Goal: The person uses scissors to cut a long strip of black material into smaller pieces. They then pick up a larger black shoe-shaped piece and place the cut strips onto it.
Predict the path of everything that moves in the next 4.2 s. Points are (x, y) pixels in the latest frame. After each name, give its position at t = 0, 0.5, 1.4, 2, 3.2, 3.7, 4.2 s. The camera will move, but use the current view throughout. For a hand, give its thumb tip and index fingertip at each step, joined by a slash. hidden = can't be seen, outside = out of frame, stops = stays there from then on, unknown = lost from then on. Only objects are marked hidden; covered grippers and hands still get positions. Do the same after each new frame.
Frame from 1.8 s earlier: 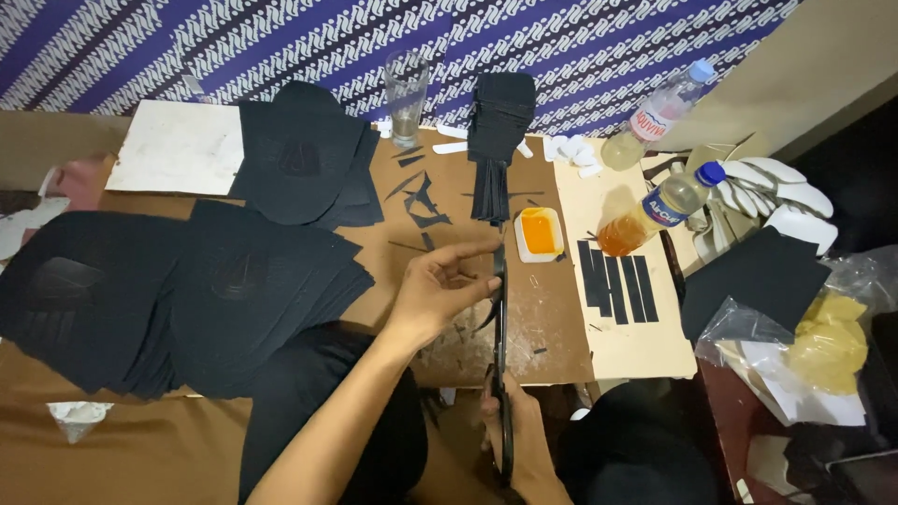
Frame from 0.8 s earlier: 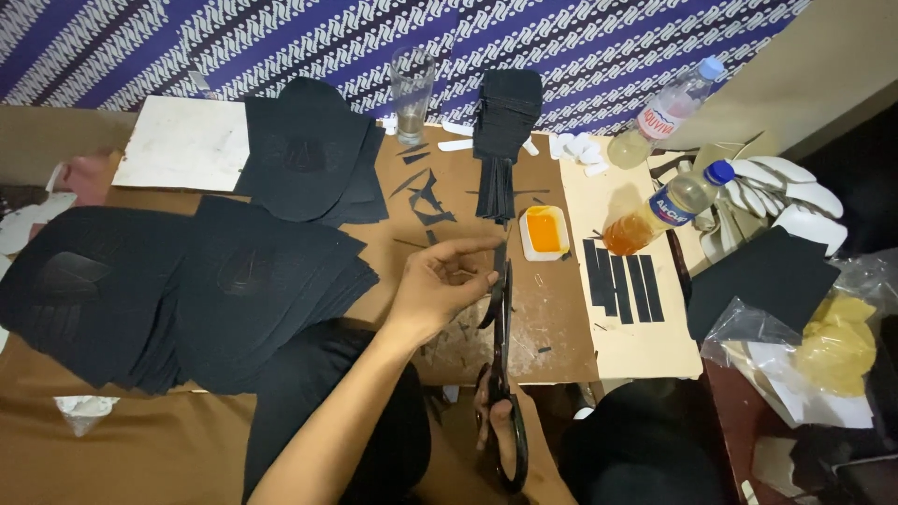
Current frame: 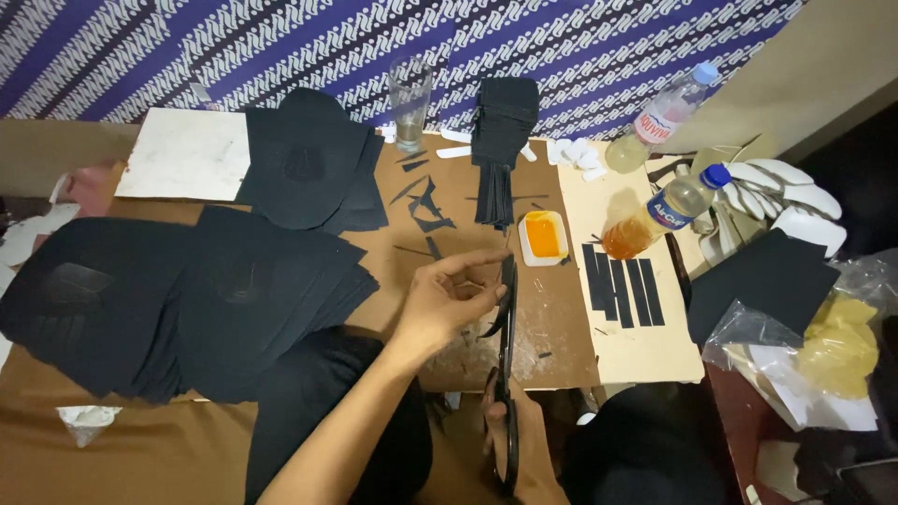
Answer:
large black scissors: (505, 375) (505, 373) (508, 373) (509, 374) (565, 384) (575, 383) (569, 375)
long black strip: (504, 289) (503, 288) (505, 293) (506, 294) (496, 322) (501, 331) (524, 292)
left hand: (501, 290)/(510, 254) (501, 290)/(508, 254) (503, 295)/(509, 258) (506, 294)/(510, 259) (498, 296)/(506, 288) (533, 307)/(532, 309) (520, 286)/(530, 254)
right hand: (496, 401)/(485, 411) (488, 389)/(487, 411) (493, 388)/(489, 405) (490, 388)/(496, 409) (555, 389)/(550, 416) (596, 408)/(549, 409) (586, 396)/(542, 400)

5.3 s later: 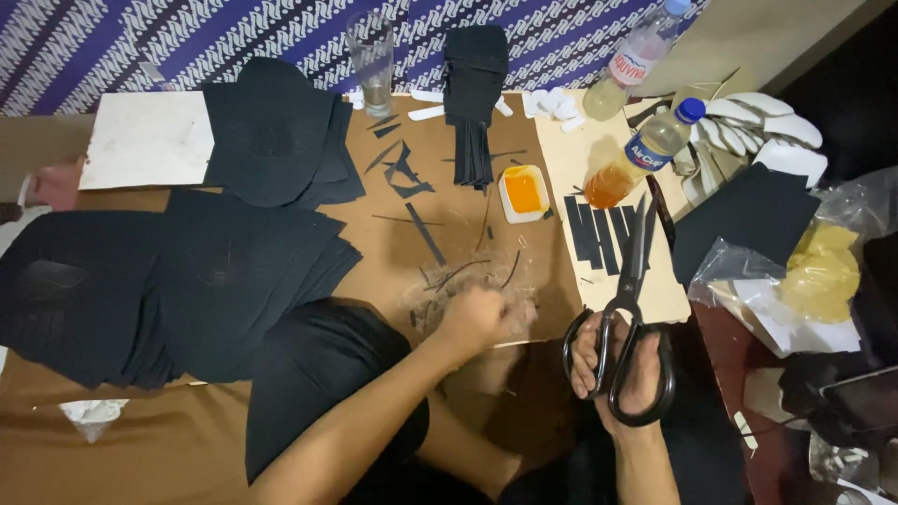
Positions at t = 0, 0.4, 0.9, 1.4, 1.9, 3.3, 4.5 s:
large black scissors: (626, 304) (623, 304) (534, 365) (523, 368) (520, 363) (545, 342) (530, 356)
long black strip: (512, 269) (522, 255) (482, 243) (490, 267) (484, 272) (478, 257) (493, 258)
left hand: (525, 307)/(501, 321) (512, 272)/(516, 276) (470, 252)/(496, 248) (484, 267)/(492, 281) (491, 270)/(482, 294) (472, 260)/(486, 264) (492, 261)/(494, 265)
right hand: (655, 337)/(587, 330) (648, 328)/(583, 325) (527, 386)/(527, 396) (520, 412)/(516, 390) (519, 391)/(518, 394) (537, 360)/(544, 374) (524, 371)/(510, 383)

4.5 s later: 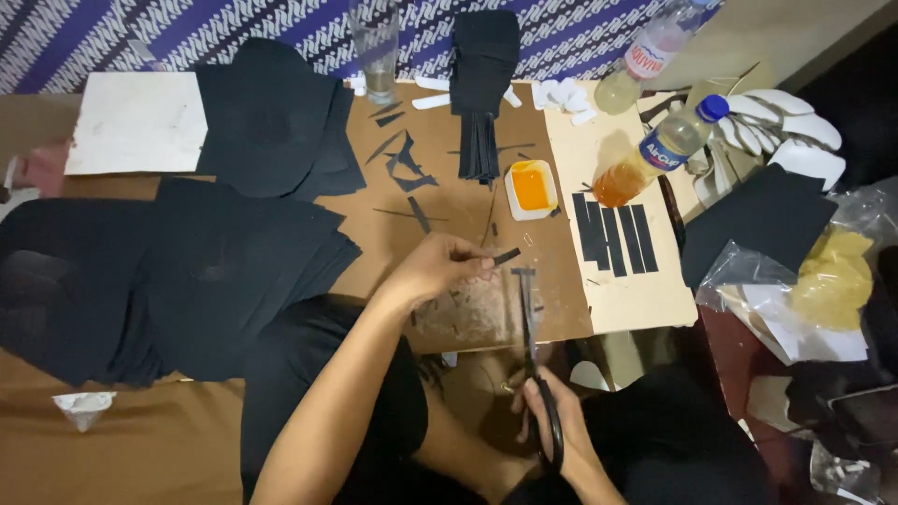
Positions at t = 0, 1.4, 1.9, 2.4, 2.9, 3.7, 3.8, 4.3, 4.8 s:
large black scissors: (532, 362) (528, 350) (583, 302) (584, 272) (523, 365) (525, 354) (528, 354) (541, 332) (536, 314)
long black strip: (497, 261) (494, 257) (513, 303) (507, 295) (485, 254) (494, 268) (496, 268) (495, 236) (428, 206)
left hand: (495, 264)/(498, 268) (502, 260)/(498, 270) (509, 299)/(509, 291) (500, 300)/(500, 291) (480, 251)/(483, 268) (493, 267)/(495, 281) (498, 269)/(498, 284) (504, 247)/(507, 255) (430, 201)/(434, 203)
right hand: (526, 378)/(510, 389) (514, 366)/(509, 368) (529, 314)/(550, 323) (526, 288)/(555, 289) (515, 383)/(512, 395) (518, 380)/(521, 392) (517, 372)/(523, 392) (527, 352)/(534, 363) (534, 343)/(555, 330)

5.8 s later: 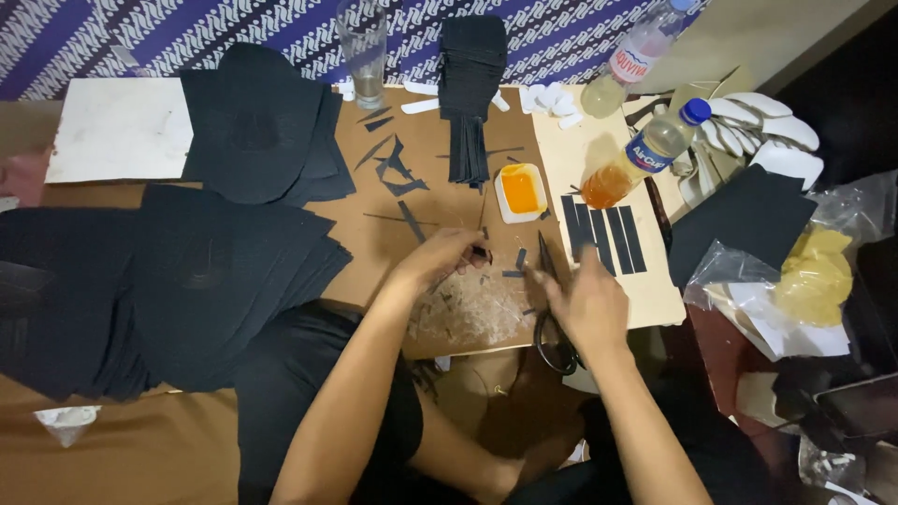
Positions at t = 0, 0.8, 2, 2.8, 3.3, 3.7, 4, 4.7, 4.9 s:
short black strip piece: hidden (462, 245) (537, 220) (620, 248) (524, 308) (494, 315) (486, 311) stops
black shoe-shaped fabric piece: (250, 123) (250, 123) (250, 130) (432, 329) (460, 333) (460, 324) stops
left hand: (488, 235)/(491, 249) (457, 220)/(463, 244) (280, 177)/(197, 160) (426, 275)/(438, 247) (467, 282)/(472, 254) (468, 348)/(471, 325) (468, 369)/(469, 324) (454, 359)/(469, 326) (453, 354)/(468, 320)
right hand: (537, 280)/(574, 265) (502, 247)/(503, 215) (544, 226)/(565, 203) (633, 250)/(656, 241) (533, 309)/(548, 298) (502, 314)/(519, 308) (492, 310)/(511, 306) stops

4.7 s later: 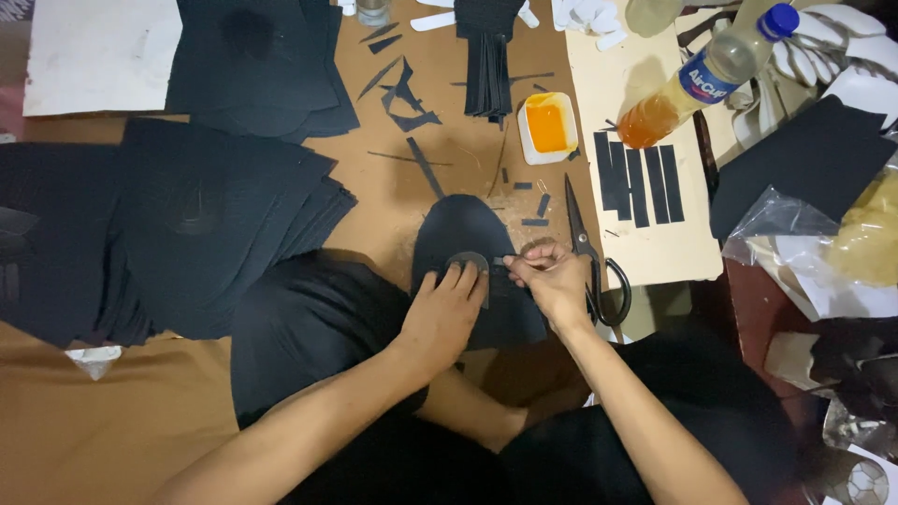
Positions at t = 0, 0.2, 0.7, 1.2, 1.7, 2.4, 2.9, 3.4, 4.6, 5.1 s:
short black strip piece: (535, 222) (535, 222) (535, 222) (535, 222) (535, 222) (535, 222) (535, 223) hidden (506, 251) (507, 254)
short black strip piece: (500, 261) (500, 261) (502, 260) (502, 262) (498, 261) (516, 238) hidden hidden (538, 204) (538, 204)
left hand: (468, 311)/(484, 278) (467, 306)/(483, 271) (472, 293)/(491, 267) (475, 295)/(492, 270) (469, 299)/(491, 271) (467, 295)/(476, 272) (449, 265)/(414, 227) (439, 226)/(427, 221) (499, 253)/(499, 247) (495, 265)/(490, 257)
right hand: (509, 260)/(525, 257) (510, 261)/(525, 257) (510, 262)/(524, 255) (512, 259)/(526, 248) (507, 261)/(526, 255) (524, 238)/(528, 228) (529, 231)/(527, 207) (550, 200)/(545, 176) (519, 253)/(531, 216) (521, 261)/(533, 241)

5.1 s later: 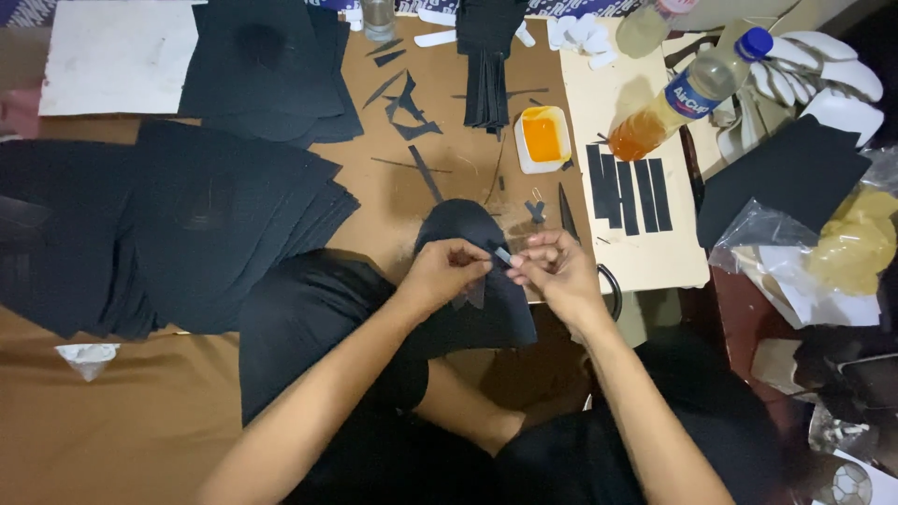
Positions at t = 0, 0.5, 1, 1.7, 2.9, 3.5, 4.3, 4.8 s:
short black strip piece: (504, 257) (499, 273) (499, 272) (498, 269) (496, 273) (496, 268) hidden hidden
short black strip piece: (533, 210) (533, 210) (533, 210) (533, 210) (533, 210) (533, 210) (523, 228) (517, 239)
left hand: (492, 267)/(487, 259) (471, 285)/(470, 292) (467, 285)/(470, 292) (477, 296)/(489, 280) (477, 300)/(488, 279) (478, 295)/(490, 277) (501, 219)/(508, 229) (504, 233)/(511, 229)
right hand: (517, 262)/(529, 243) (509, 274)/(521, 257) (504, 277)/(517, 256) (508, 275)/(519, 253) (505, 277)/(527, 264) (542, 220)/(550, 199) (557, 220)/(574, 191) (561, 241)/(570, 210)

